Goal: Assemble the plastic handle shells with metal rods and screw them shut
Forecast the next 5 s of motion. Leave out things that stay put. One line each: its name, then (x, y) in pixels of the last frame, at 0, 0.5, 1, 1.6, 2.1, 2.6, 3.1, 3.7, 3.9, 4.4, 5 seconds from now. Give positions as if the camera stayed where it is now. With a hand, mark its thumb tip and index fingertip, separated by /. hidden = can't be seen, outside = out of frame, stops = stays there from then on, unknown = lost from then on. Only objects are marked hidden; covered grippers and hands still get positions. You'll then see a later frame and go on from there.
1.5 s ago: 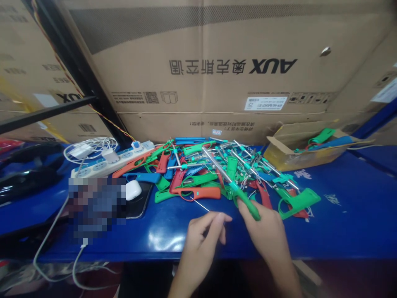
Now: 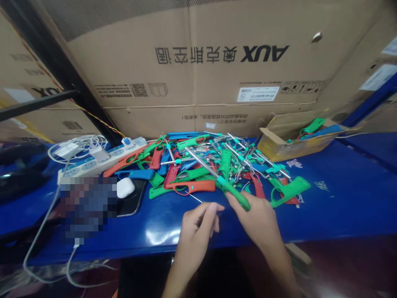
assembled green lighter with metal rod: (228, 186) (300, 144) (331, 122) (300, 128) stops
green handle shell half: (160, 191) (160, 191) (160, 191) (160, 191) (160, 191) hidden hidden hidden hidden hidden (176, 169)
green handle shell half: (195, 173) (195, 173) (195, 173) (195, 173) (195, 173) (196, 174) (190, 161) (187, 154) (189, 157) (184, 159) (186, 168)
left hand: (216, 205)/(225, 211) (217, 206)/(227, 213) (218, 209)/(229, 213) (218, 210)/(231, 215) (212, 192)/(214, 186) (191, 177)/(188, 173) (192, 168)/(194, 160) (198, 185)/(199, 177) (198, 185)/(197, 176) (187, 187)/(184, 182) (192, 166)/(191, 165)
right hand: (229, 193)/(235, 206) (304, 149)/(299, 173) (359, 79)/(352, 103) (246, 190)/(234, 179) (227, 228)/(218, 215) (219, 231)/(209, 212) (222, 222)/(220, 215) (224, 217)/(223, 216) stops

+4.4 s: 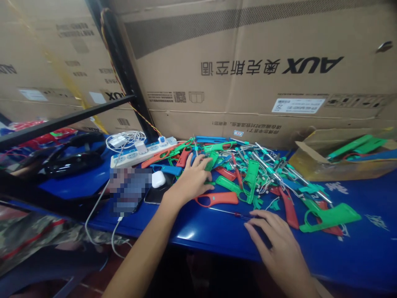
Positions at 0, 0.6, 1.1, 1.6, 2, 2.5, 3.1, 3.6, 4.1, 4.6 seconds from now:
green handle shell half: hidden (213, 169) (219, 224) (234, 230) (232, 223) stops
metal rod with teal collar and wires: (197, 150) (197, 150) (197, 150) (197, 150) (196, 149) (195, 149) (188, 136) (179, 190) (188, 217) (195, 217)
green handle shell half: (211, 161) (214, 170) (216, 179) stops
left hand: (212, 188)/(209, 184) (224, 169)/(223, 168) (194, 202)/(199, 202) (210, 222)/(207, 220) (207, 165)/(205, 163) (202, 156)/(195, 154) (185, 143)/(185, 154) (172, 200)/(177, 203) (177, 226)/(182, 227) (197, 221)/(201, 212)
right hand: (250, 227)/(248, 225) (248, 226)/(247, 225) (252, 225)/(248, 221) (243, 237)/(239, 219) (244, 231)/(240, 218) (244, 232)/(242, 218) (243, 232)/(243, 216) (272, 232)/(261, 215) (231, 221)/(226, 211) (237, 219)/(232, 211)

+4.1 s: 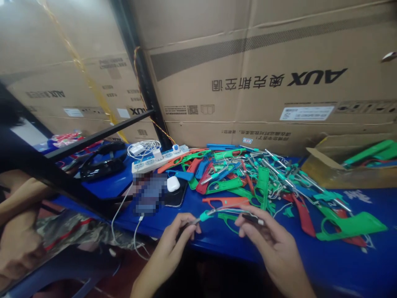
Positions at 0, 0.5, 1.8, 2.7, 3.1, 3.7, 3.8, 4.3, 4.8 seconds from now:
green handle shell half: (239, 220) (239, 220) (247, 221) (247, 220) (247, 221) (246, 224) stops
metal rod with teal collar and wires: (204, 216) (211, 216) (217, 209) (218, 209) (218, 210) (217, 212) stops
left hand: (192, 225)/(197, 228) (211, 222)/(215, 214) (222, 216)/(224, 214) (222, 217)/(224, 215) (221, 218)/(227, 216) (221, 218)/(224, 219) stops
right hand: (244, 221)/(238, 212) (250, 221)/(244, 213) (253, 229)/(250, 227) (249, 235)/(248, 232) (251, 233)/(248, 232) (250, 235)/(249, 237) (251, 235)/(250, 237) (253, 230)/(250, 232) (253, 230)/(247, 232)

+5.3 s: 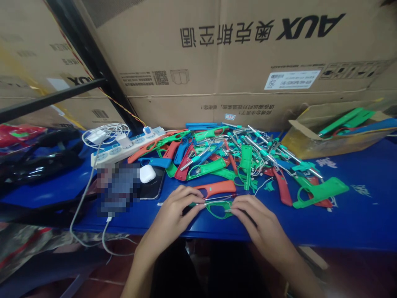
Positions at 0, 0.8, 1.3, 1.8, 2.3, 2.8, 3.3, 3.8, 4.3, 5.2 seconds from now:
metal rod with teal collar and wires: (194, 204) (193, 203) (194, 202) (193, 202) (194, 203) (193, 202) (196, 196) (194, 200) (195, 205) (196, 204)
left hand: (204, 206)/(207, 206) (203, 204)/(207, 205) (204, 205)/(207, 205) (203, 205)/(206, 207) (204, 205)/(207, 206) (218, 209)/(219, 200) (201, 199)/(206, 195) (200, 204)/(205, 202) (203, 205)/(204, 201) (194, 200)/(197, 191)
right hand: (236, 209)/(230, 214) (237, 210)/(231, 212) (241, 208)/(232, 209) (241, 223)/(231, 204) (240, 222)/(235, 204) (248, 220)/(232, 210) (239, 219)/(233, 210) (239, 221)/(232, 215) (238, 221)/(233, 211) (377, 189)/(381, 186)

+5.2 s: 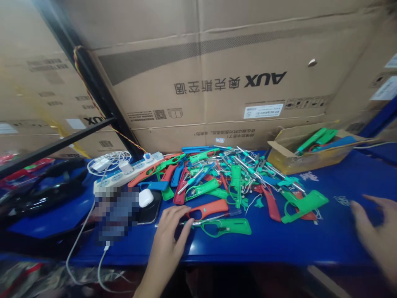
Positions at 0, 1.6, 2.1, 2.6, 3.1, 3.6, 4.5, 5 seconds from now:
small teal trigger piece: hidden hidden hidden (215, 227) (201, 249) (213, 229) (216, 223) (217, 222)
left hand: (190, 221)/(193, 212) (213, 174)/(214, 174) (210, 167)/(211, 166) (218, 224)/(216, 229) (198, 254)/(203, 250) (208, 224)/(209, 226) (213, 220)/(208, 221) (213, 217)/(210, 220)

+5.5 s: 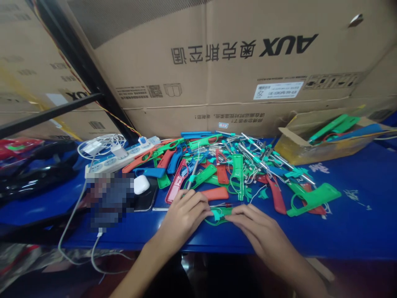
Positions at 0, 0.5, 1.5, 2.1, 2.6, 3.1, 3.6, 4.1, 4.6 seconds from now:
metal rod with teal collar and wires: (183, 210) (183, 210) (183, 210) (184, 219) stops
left hand: (212, 210)/(210, 212) (201, 224)/(207, 214) (112, 210)/(112, 200) (191, 217)/(196, 208) (218, 208)/(214, 211) (210, 152)/(216, 154) (212, 154)/(221, 149) (208, 135)/(206, 136) (202, 153)/(207, 155)
right hand: (240, 222)/(223, 220) (243, 229)/(216, 219) (231, 230)/(222, 208) (239, 225)/(231, 210) (240, 220)/(233, 215) (243, 220)/(236, 217) (344, 179)/(348, 181) (308, 166)/(312, 169) unknown

